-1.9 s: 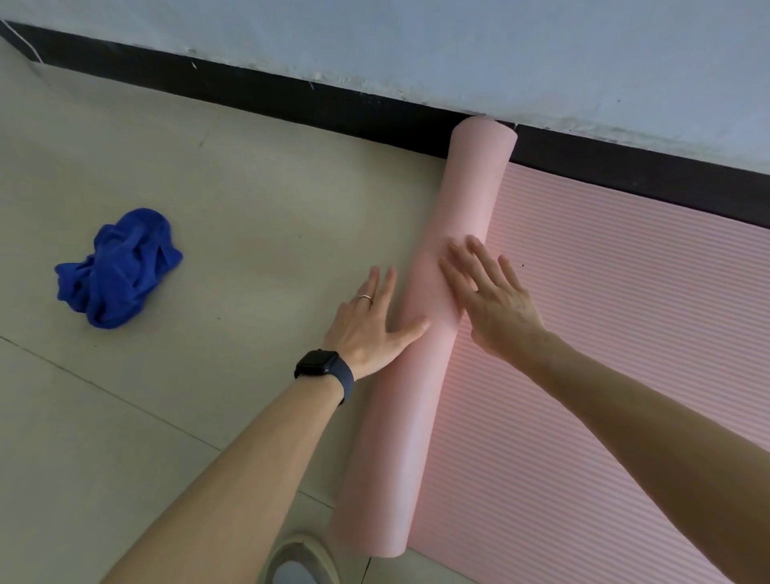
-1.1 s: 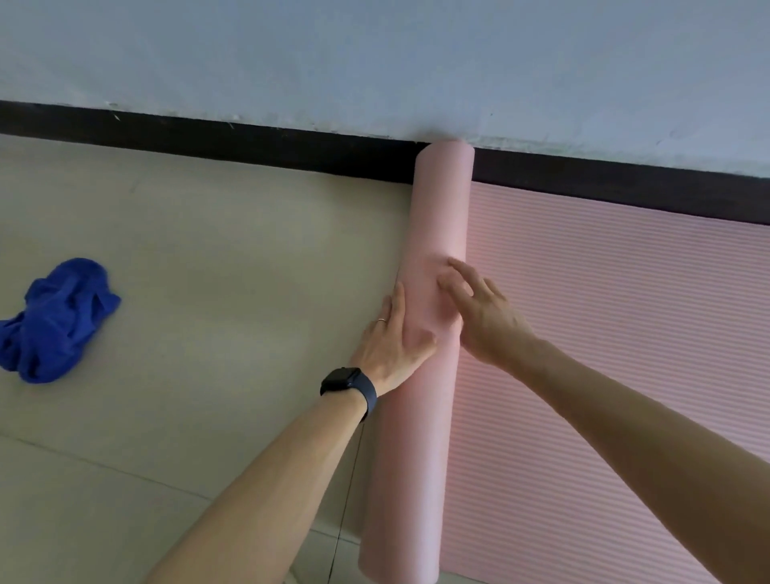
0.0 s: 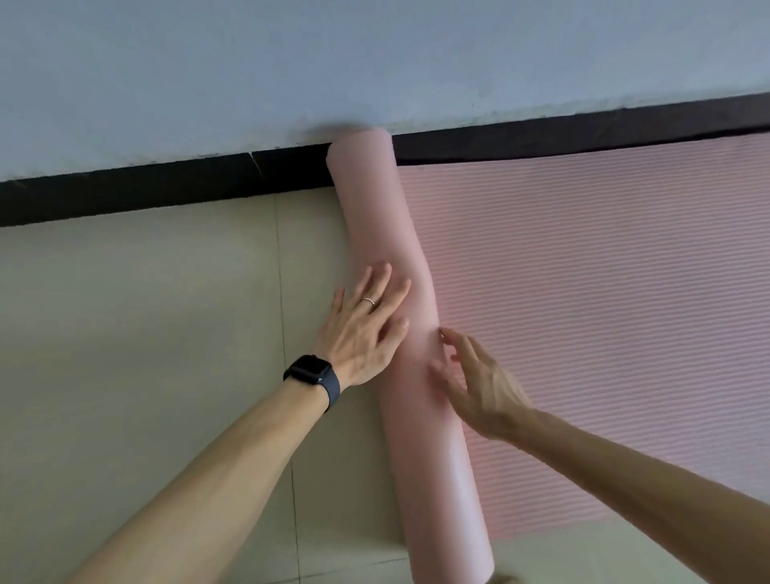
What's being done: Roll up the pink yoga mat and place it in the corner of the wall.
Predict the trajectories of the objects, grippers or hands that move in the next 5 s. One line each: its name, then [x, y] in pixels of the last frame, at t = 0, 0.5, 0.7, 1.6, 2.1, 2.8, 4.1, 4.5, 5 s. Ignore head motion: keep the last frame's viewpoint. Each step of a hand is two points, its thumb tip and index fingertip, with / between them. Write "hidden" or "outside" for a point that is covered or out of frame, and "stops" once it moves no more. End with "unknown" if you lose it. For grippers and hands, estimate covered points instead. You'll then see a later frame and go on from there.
pink yoga mat: [411, 343] [449, 354] [476, 351] [562, 317] [658, 316] outside outside outside outside
left hand: [402, 316]/[402, 276] [468, 325]/[463, 288] [497, 324]/[493, 289] [594, 363]/[600, 328] [650, 387]/[671, 337] outside outside outside outside
right hand: [430, 364]/[444, 325] [454, 406]/[485, 371] [439, 433]/[515, 397] [525, 513]/[596, 442] [698, 473]/[733, 439] outside outside outside outside

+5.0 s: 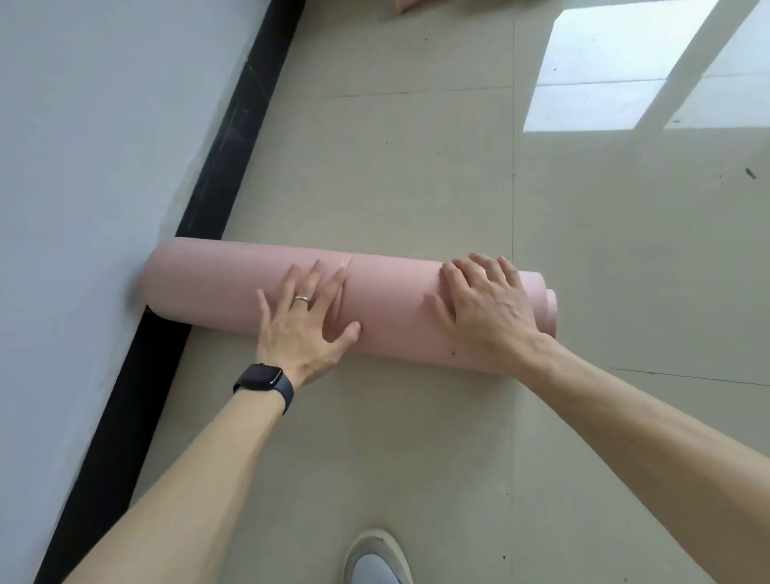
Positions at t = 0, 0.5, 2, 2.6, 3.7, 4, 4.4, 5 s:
pink yoga mat: [351, 303] [316, 268] hidden hidden hidden hidden outside outside
left hand: [355, 322]/[340, 267] [366, 312]/[352, 261] outside unknown
right hand: [438, 294]/[451, 276] [398, 291]/[416, 245] outside unknown

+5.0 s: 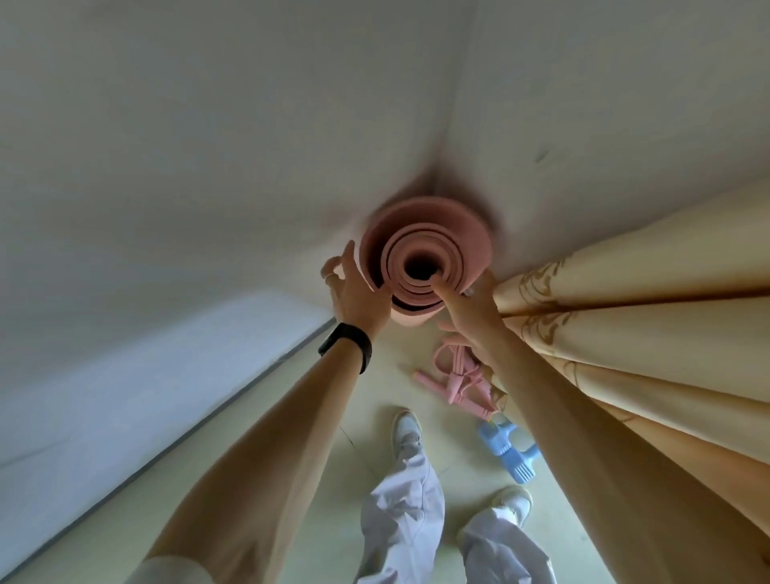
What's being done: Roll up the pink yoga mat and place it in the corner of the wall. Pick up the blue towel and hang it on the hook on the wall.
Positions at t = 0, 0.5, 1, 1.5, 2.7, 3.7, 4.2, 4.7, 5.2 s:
pink yoga mat: [423, 263] [436, 249] [436, 245] [435, 248] hidden hidden hidden hidden hidden
left hand: [395, 282]/[360, 248] [422, 239]/[381, 231] [415, 246]/[395, 216] [423, 279]/[426, 237] unknown
right hand: [424, 274]/[473, 264] [469, 243]/[506, 232] [464, 259]/[478, 253] [462, 296]/[483, 260] unknown

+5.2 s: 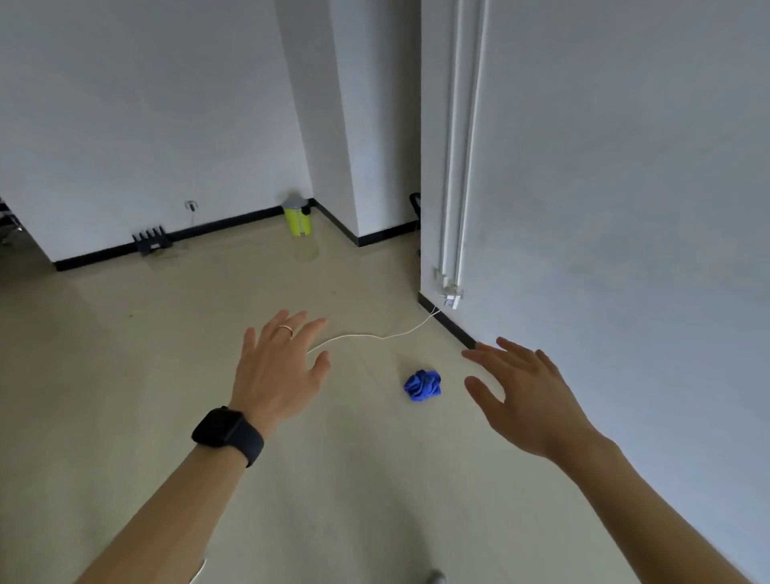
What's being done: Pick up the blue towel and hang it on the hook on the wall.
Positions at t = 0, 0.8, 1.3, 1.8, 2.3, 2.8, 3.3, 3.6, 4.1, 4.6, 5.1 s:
blue towel: [422, 385] [422, 385] [422, 385] [422, 385] [422, 385] [398, 352] [399, 267] [403, 252] [460, 278] [501, 342] [573, 483]
left hand: [323, 349]/[322, 315] [354, 267]/[357, 258] [364, 319]/[367, 319] [374, 384]/[374, 383] [372, 405]/[373, 402] [373, 341]/[378, 338] [386, 251]/[394, 236] [398, 219]/[403, 217] [452, 227]/[459, 230] [523, 277]/[516, 288] [530, 430]/[573, 442]
right hand: [472, 378]/[464, 349] [407, 267]/[409, 261] [398, 325]/[404, 328] [403, 391]/[409, 390] [407, 395]/[413, 394] [396, 343]/[396, 342] [395, 254]/[392, 250] [405, 225]/[406, 216] [484, 241]/[475, 242] [444, 322]/[463, 320] [648, 462]/[640, 436]

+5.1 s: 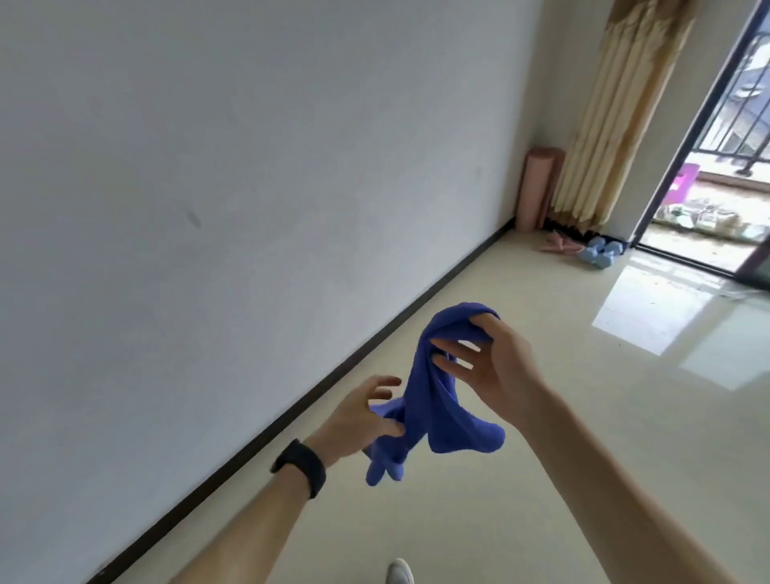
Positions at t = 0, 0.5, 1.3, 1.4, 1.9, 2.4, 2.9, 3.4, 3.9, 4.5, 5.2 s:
blue towel: [433, 397] [489, 338] [694, 223] [711, 206] [689, 131] [664, 103] [621, 66] [574, 33] outside outside outside
left hand: [404, 427]/[405, 390] [499, 281]/[496, 288] [572, 180]/[567, 183] [581, 168]/[576, 170] [607, 124]/[605, 124] [599, 97]/[597, 99] [565, 65]/[562, 67] [541, 22]/[537, 23] outside outside outside
right hand: [469, 320]/[451, 320] [533, 311]/[561, 294] [676, 185]/[675, 184] [695, 171]/[693, 170] [707, 103]/[708, 98] [665, 85]/[661, 83] [611, 53]/[611, 48] [563, 11]/[562, 9] outside outside outside

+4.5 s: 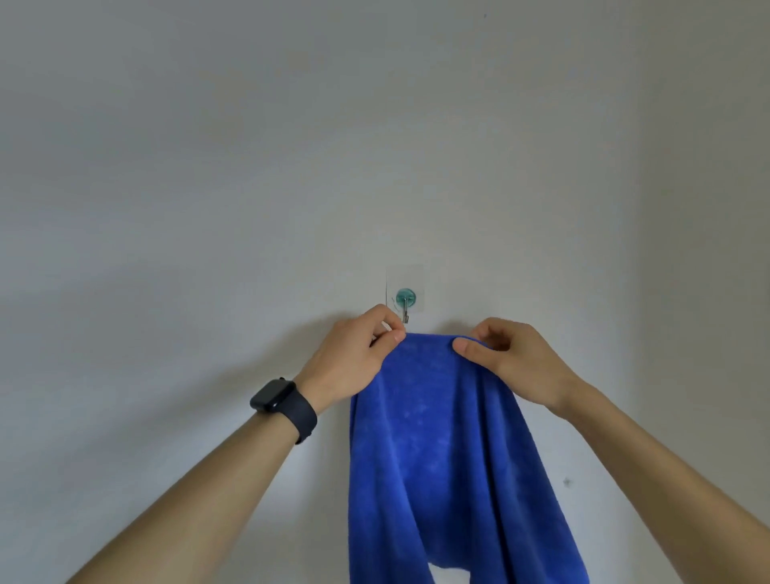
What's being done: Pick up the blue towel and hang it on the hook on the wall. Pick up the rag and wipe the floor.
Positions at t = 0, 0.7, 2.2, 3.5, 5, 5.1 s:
blue towel: [451, 464] [389, 440] [405, 532] hidden hidden hidden
left hand: [398, 330]/[401, 337] [383, 292]/[385, 294] outside unknown
right hand: [455, 341]/[471, 356] [421, 317]/[424, 321] outside unknown

